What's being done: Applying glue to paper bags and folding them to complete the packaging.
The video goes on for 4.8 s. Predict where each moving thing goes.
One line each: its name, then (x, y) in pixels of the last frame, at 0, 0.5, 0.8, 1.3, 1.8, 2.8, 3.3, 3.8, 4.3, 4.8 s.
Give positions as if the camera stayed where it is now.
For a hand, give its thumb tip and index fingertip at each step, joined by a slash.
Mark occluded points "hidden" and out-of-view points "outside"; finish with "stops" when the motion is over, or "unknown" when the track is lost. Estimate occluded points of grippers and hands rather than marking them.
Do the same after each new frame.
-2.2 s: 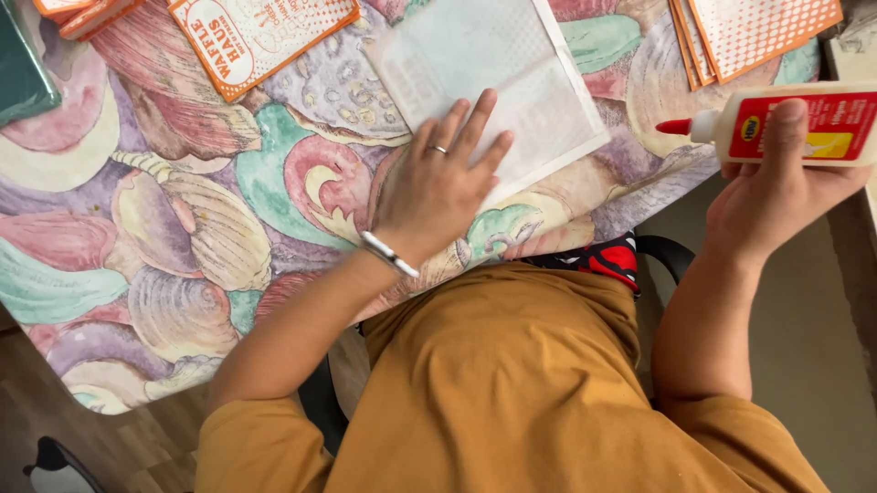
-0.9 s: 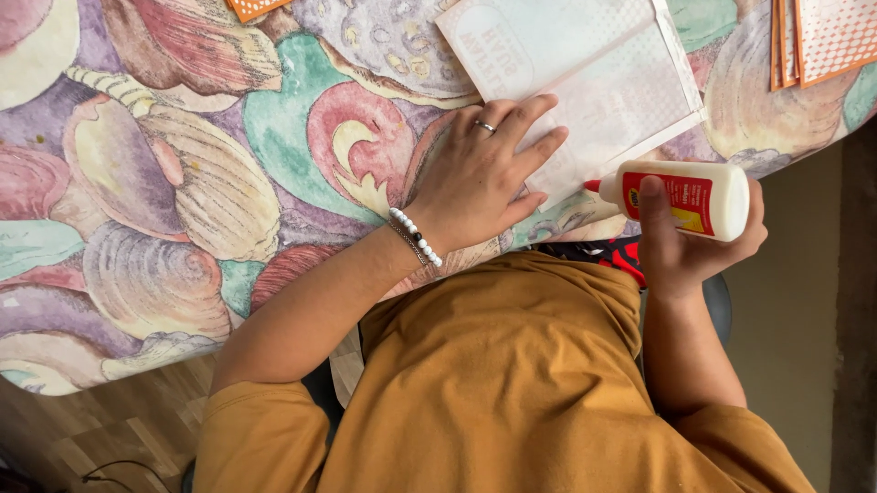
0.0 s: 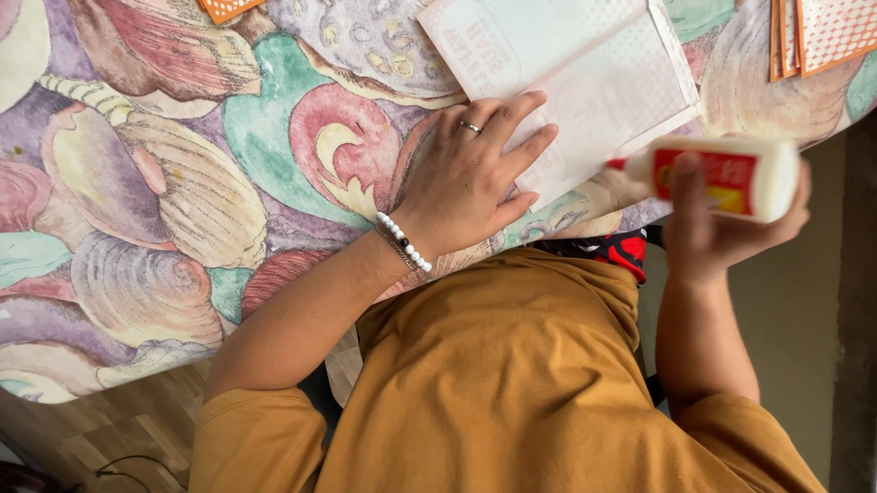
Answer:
white glue bottle with red label and nozzle: (713, 177) (758, 159) (774, 150) (761, 157) (692, 187) outside outside outside stops
orange and white Waffle Haus paper bag: (562, 68) (563, 72) (562, 72) (564, 72) (561, 74) (578, 65) (580, 60) (643, 127) (627, 137) (668, 183)
left hand: (531, 190)/(550, 133) (534, 191)/(551, 133) (533, 190)/(551, 133) (533, 188)/(552, 133) (533, 191)/(552, 133) (539, 126)/(515, 57) (484, 65)/outside (578, 258)/(598, 175) (559, 160)/(566, 72) (615, 179)/(597, 115)
right hand: (691, 157)/(791, 160) (744, 135)/(852, 150) (755, 128)/(862, 147) (751, 131)/(861, 149) (669, 169)/(766, 180) outside outside outside (736, 108)/(833, 47) (685, 143)/(869, 26)

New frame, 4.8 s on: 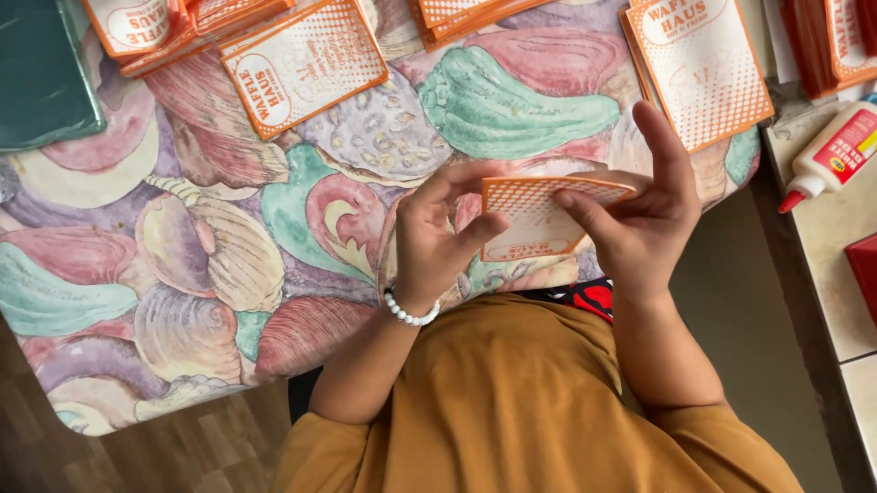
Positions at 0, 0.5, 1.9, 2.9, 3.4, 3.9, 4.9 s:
orange and white Waffle Haus paper bag: (548, 215) (537, 219) (505, 215) (552, 200) (540, 208) (524, 183) (524, 170)
left hand: (506, 212)/(497, 174) (483, 197)/(482, 192) (448, 217)/(428, 154) (430, 192)/(431, 180) (426, 193)/(428, 186) (463, 188)/(457, 142) (476, 227)/(478, 164)
right hand: (565, 190)/(651, 114) (601, 195)/(713, 130) (540, 217)/(574, 110) (654, 171)/(763, 88) (668, 161)/(781, 97) (587, 117)/(608, 89) (585, 136)/(576, 111)

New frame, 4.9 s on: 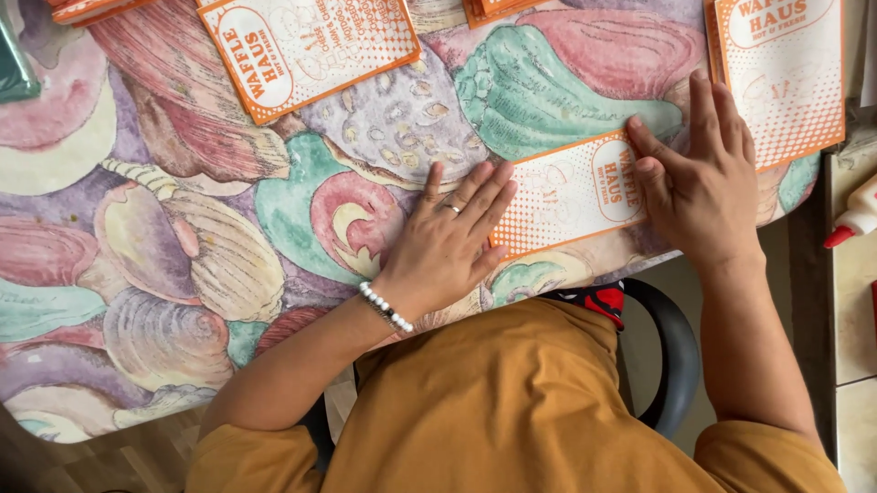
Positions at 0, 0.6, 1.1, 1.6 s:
orange and white Waffle Haus paper bag: (569, 193) (583, 229) (782, 104) (792, 73)
left hand: (507, 250)/(517, 182) (554, 299)/(530, 257) (700, 201)/(667, 144) (791, 108)/(705, 49)
right hand: (641, 159)/(631, 124) (616, 258)/(695, 210) (807, 134)/outside (777, 110)/outside

